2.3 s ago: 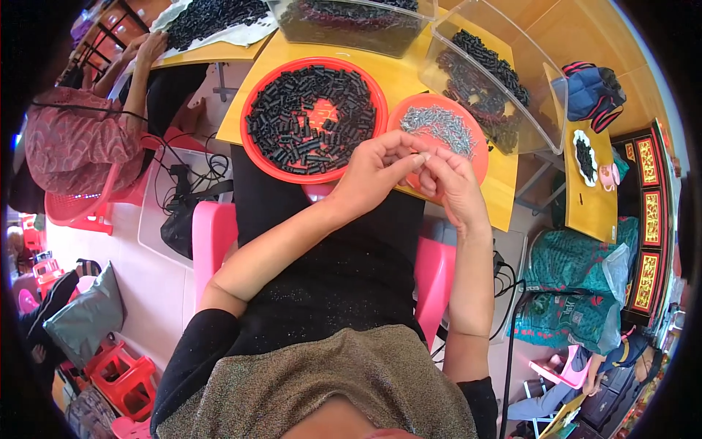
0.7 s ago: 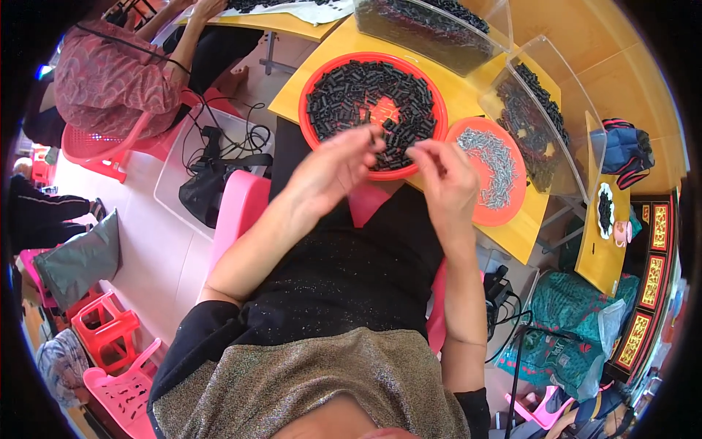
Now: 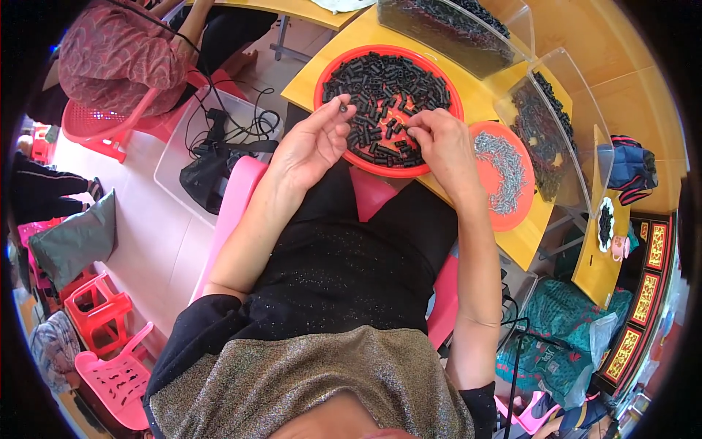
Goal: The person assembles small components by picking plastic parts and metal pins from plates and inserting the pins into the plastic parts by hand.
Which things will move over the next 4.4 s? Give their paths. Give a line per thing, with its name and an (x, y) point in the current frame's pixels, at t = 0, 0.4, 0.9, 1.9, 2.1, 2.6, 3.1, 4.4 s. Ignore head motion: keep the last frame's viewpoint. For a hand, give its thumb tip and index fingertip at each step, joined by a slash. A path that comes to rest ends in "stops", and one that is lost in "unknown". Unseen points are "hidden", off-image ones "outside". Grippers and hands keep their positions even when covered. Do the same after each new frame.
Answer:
black plastic tube part: (343, 108) (342, 106) (342, 107) (317, 93) (320, 96) stops
left hand: (332, 109)/(347, 106) (332, 109)/(346, 106) (331, 109)/(345, 106) (308, 97)/(323, 93) (310, 99)/(325, 95) (313, 100)/(328, 96) stops
right hand: (420, 136)/(421, 132) (403, 149)/(405, 145) (387, 157)/(396, 153) (431, 137)/(437, 137) (428, 140)/(435, 141) (364, 140)/(368, 129) (448, 116)/(452, 109) (359, 110)/(367, 111)

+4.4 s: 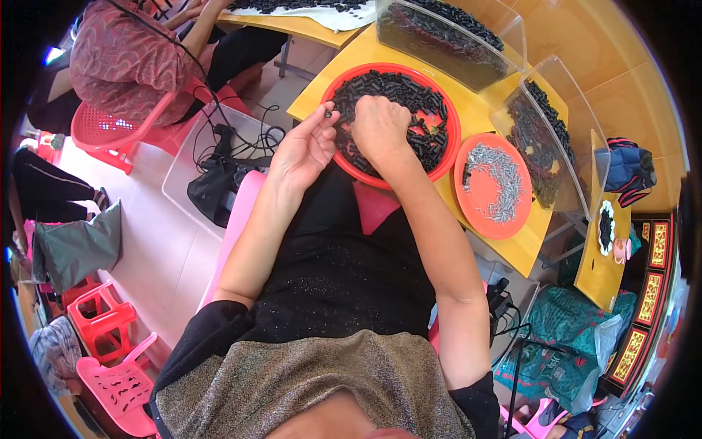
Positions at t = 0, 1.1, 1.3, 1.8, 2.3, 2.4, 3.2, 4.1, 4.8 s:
black plastic tube part: (328, 113) (377, 131) (379, 137) (387, 146) (386, 152) (389, 154) (390, 151) (402, 167) (406, 167)
left hand: (319, 117)/(333, 114) (365, 139)/(375, 138) (367, 143)/(377, 144) (377, 148)/(389, 149) (377, 146)/(388, 142) (377, 148)/(390, 142) (380, 150)/(389, 143) (395, 167)/(401, 160) (399, 165)/(406, 177)
right hand: (360, 127)/(367, 128) (387, 146)/(393, 117) (388, 154)/(389, 129) (404, 167)/(406, 156) (392, 176)/(398, 166) (393, 179)/(400, 168) (390, 179)/(400, 170) (393, 193)/(403, 156) (400, 193)/(412, 163)

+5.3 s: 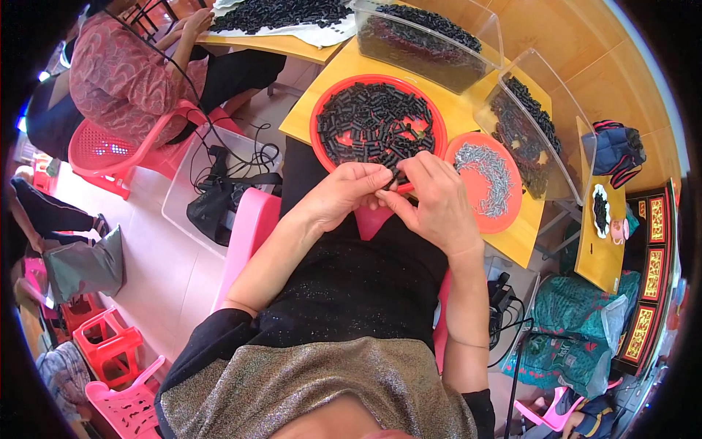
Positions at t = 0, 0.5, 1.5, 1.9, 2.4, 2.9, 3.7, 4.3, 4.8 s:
black plastic tube part: (394, 178) (400, 202) hidden hidden hidden hidden hidden hidden hidden
left hand: (389, 177)/(394, 195) (399, 199)/(399, 219) (389, 280)/(385, 270) (385, 257)/(392, 264) (381, 236)/(391, 254) (426, 134)/(424, 128) (433, 123)/(426, 116) (417, 160)/(426, 154) (414, 168)/(420, 161)
right hand: (391, 202)/(410, 187) (391, 219)/(412, 211) (356, 290)/(374, 278) (369, 278)/(374, 270) (590, 124)/(582, 143) (499, 169)/(501, 187) (480, 204)/(482, 203) (462, 191)/(464, 191) (435, 186)/(438, 184)

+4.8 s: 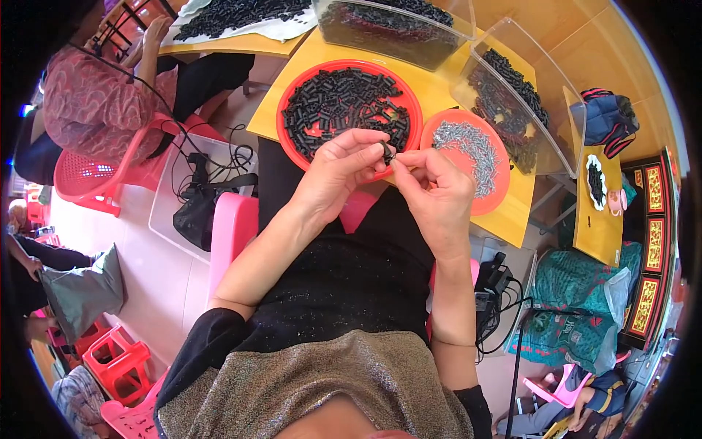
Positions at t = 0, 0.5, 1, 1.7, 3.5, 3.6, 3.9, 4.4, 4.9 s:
black plastic tube part: (387, 153) (381, 156) (380, 156) (362, 144) (383, 182) (383, 182) (382, 177) (380, 166) (381, 167)
left hand: (377, 155)/(384, 146) (370, 163)/(377, 151) (369, 159)/(372, 150) (351, 149)/(368, 141) (383, 176)/(390, 180) (383, 176)/(389, 180) (381, 175)/(387, 176) (375, 164)/(391, 160) (372, 166)/(390, 157)
right hand: (402, 172)/(406, 169) (398, 170)/(400, 164) (389, 177)/(395, 162) (444, 157)/(446, 152) (395, 187)/(394, 173) (395, 187)/(393, 173) (396, 185)/(394, 170) (400, 193)/(404, 181) (390, 195)/(394, 185)

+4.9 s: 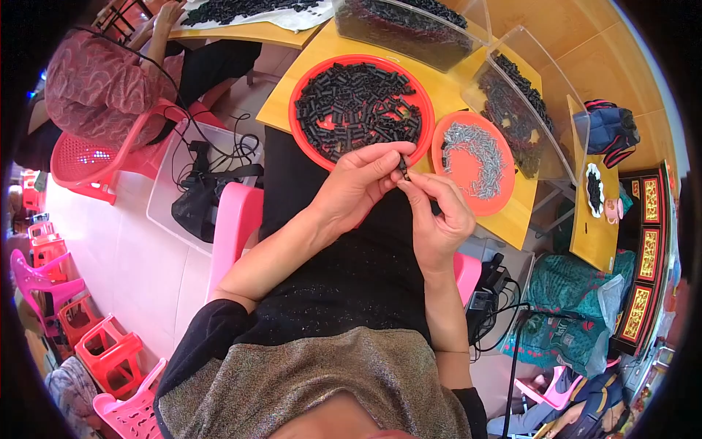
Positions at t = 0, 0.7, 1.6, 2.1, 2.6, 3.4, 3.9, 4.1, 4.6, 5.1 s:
left hand: (393, 162)/(410, 154) (395, 168)/(409, 155) (390, 163)/(400, 153) (397, 168)/(407, 160) (403, 169)/(412, 163) (398, 209)/(396, 225) (364, 253)/(365, 260) (381, 262)/(380, 245) (381, 261)/(384, 253) (367, 220)/(379, 234)
right hand: (410, 192)/(415, 183) (404, 192)/(409, 183) (400, 187)/(410, 181) (407, 190)/(416, 186) (407, 196)/(419, 171) (391, 228)/(413, 219) (354, 265)/(372, 255) (348, 275)/(364, 259) (350, 272)/(363, 259) (497, 154)/(503, 169)

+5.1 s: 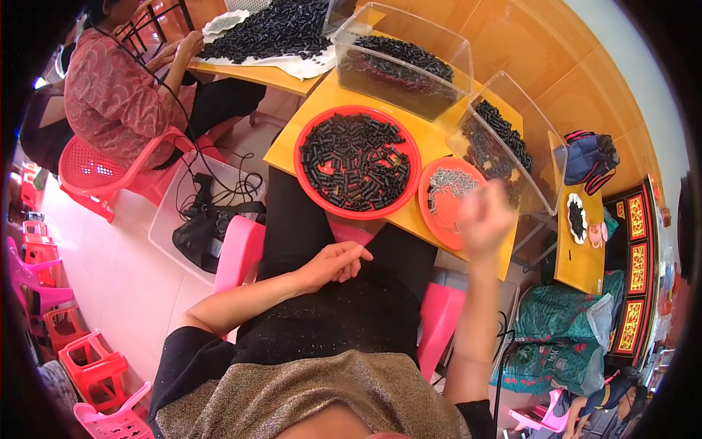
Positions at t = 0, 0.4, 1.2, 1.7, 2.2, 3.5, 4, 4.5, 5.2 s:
small silver metal pin: hidden hidden hidden hidden hidden (423, 210) (423, 222) (464, 209) hidden
left hand: (361, 255)/(371, 268) (366, 261)/(370, 269) (364, 235)/(372, 223) (395, 232)/(397, 230) (391, 222)/(397, 220) (392, 221)/(397, 214) (417, 228)/(421, 226) (458, 217)/(459, 215) (461, 203)/(459, 207)
right hand: (472, 194)/(478, 207) (423, 154)/(426, 154) (378, 232)/(380, 222) (403, 243)/(408, 219) (451, 207)/(451, 204) (428, 224)/(430, 226) (426, 231)/(434, 222) (467, 218)/(459, 221) (473, 217)/(475, 210)

